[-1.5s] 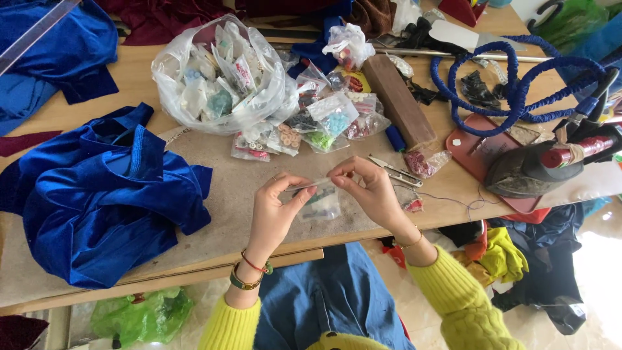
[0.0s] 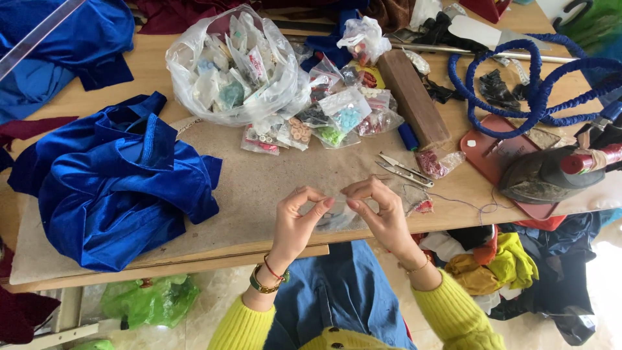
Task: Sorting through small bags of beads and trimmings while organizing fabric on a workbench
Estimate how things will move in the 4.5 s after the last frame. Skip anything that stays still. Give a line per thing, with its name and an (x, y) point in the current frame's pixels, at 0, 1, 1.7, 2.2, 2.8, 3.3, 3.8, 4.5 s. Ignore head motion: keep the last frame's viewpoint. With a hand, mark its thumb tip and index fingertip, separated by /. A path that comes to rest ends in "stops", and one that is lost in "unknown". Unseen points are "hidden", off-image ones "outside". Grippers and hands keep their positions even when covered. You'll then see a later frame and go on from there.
large translucent white plastic bag: (236, 70) (220, 47) (205, 38) (206, 36) (214, 36) stops
small clear zip bag: (335, 213) (366, 73) hidden hidden hidden hidden hidden hidden
knotted bag of dark buttons: hidden (286, 84) (307, 81) (340, 40) (277, 79) (270, 82) stops
zip bag of turquoise beads: (345, 111) (345, 111) (345, 111) (345, 111) (345, 111) (345, 111) (345, 111) (376, 120)
zip bag of brown buttons: hidden hidden hidden (330, 77) (330, 77) (331, 88) (320, 86) (298, 83)
clear bag with blue label: hidden hidden hidden hidden (321, 12) (321, 12) (277, 8) hidden
left hand: (332, 200)/(330, 205) (271, 115)/(255, 97) (258, 112)/(242, 92) stops
right hand: (346, 203)/(347, 204) (378, 75)/(379, 64) (326, 100)/(309, 77) (350, 51)/(345, 35) (291, 95)/(284, 62) (342, 100)/(344, 83) (286, 100)/(296, 71) (369, 114)/(373, 109)

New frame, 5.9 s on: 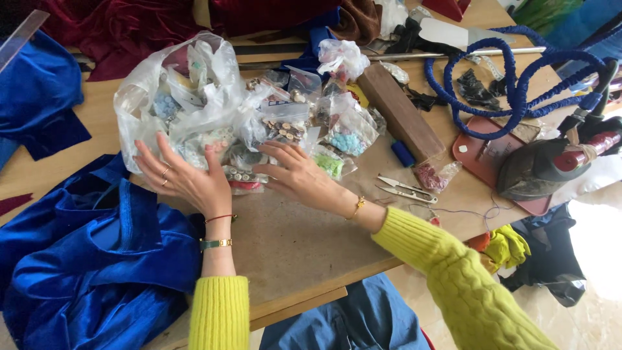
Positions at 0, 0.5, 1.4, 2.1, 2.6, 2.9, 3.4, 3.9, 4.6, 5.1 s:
large translucent white plastic bag: (182, 100) (184, 112) (191, 112) (187, 118) (192, 119) (187, 133) (198, 141) (204, 141) (204, 137) (196, 137)
zip bag with red-and-white label: hidden (211, 105) (211, 105) (197, 113) (185, 120) (176, 126) (127, 147) stops
left hand: (210, 144)/(165, 133) (242, 164)/(239, 164) (170, 171)/(163, 158) (171, 164)/(159, 162) (169, 176)/(144, 169) (163, 174)/(128, 151) (188, 158)/(150, 153) (195, 165)/(183, 166) (194, 163)/(167, 154) (187, 165)/(174, 167)
right hand: (265, 181)/(255, 167) (213, 141)/(201, 134) (203, 155)/(181, 131) (218, 115)/(217, 109) (194, 152)/(180, 121) (233, 170)/(215, 166) (261, 179)/(250, 178) (238, 175)/(250, 165) (223, 128)/(198, 92) (239, 172)/(217, 144)

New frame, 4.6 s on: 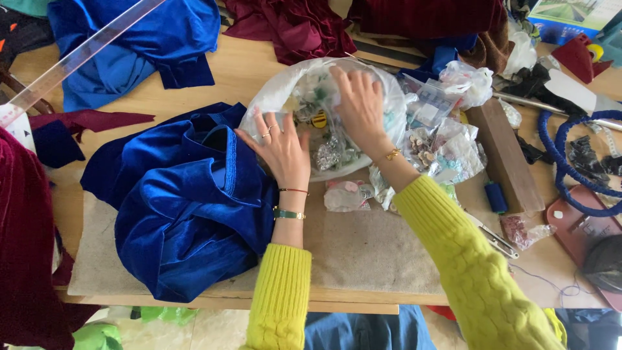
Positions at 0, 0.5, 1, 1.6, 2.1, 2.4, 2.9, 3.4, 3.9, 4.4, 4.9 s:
left hand: (306, 136)/(289, 120) (303, 135)/(296, 133) (325, 157)/(314, 143) (331, 173)/(318, 141) (331, 174)/(319, 138) (328, 140)/(313, 122) (311, 116)/(307, 104) (306, 143)/(298, 112) (344, 133)/(339, 108) (318, 145)/(317, 135) (315, 143)/(315, 133)
right hand: (336, 112)/(336, 71) (348, 159)/(341, 125) (340, 156)/(342, 141) (365, 166)/(347, 159) (345, 173)/(347, 163) (346, 123)/(355, 93) (303, 165)/(297, 146) (374, 135)/(373, 135) (348, 149)/(358, 103) (354, 149)/(361, 121) (332, 116)/(330, 97)

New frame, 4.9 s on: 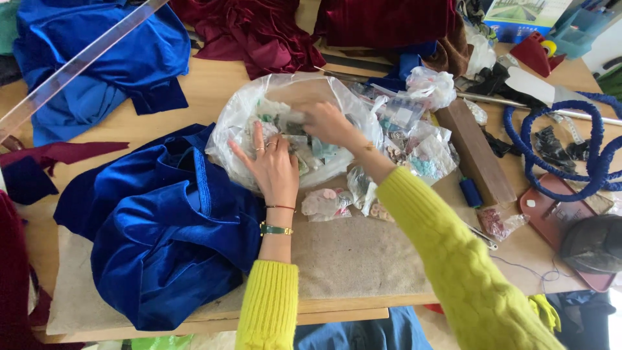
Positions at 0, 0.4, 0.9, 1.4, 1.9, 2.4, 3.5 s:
large translucent white plastic bag: (292, 128) (295, 131) (290, 131) (280, 133) stops
left hand: (289, 157)/(287, 146) (290, 154)/(288, 148) (303, 155)/(284, 143) (299, 155)/(282, 140) stops
right hand: (304, 129)/(301, 111) (352, 156)/(340, 160) (316, 157)/(317, 141) (303, 120)/(301, 123) (308, 116)/(311, 116) (308, 124)/(310, 121) (297, 115)/(295, 114)

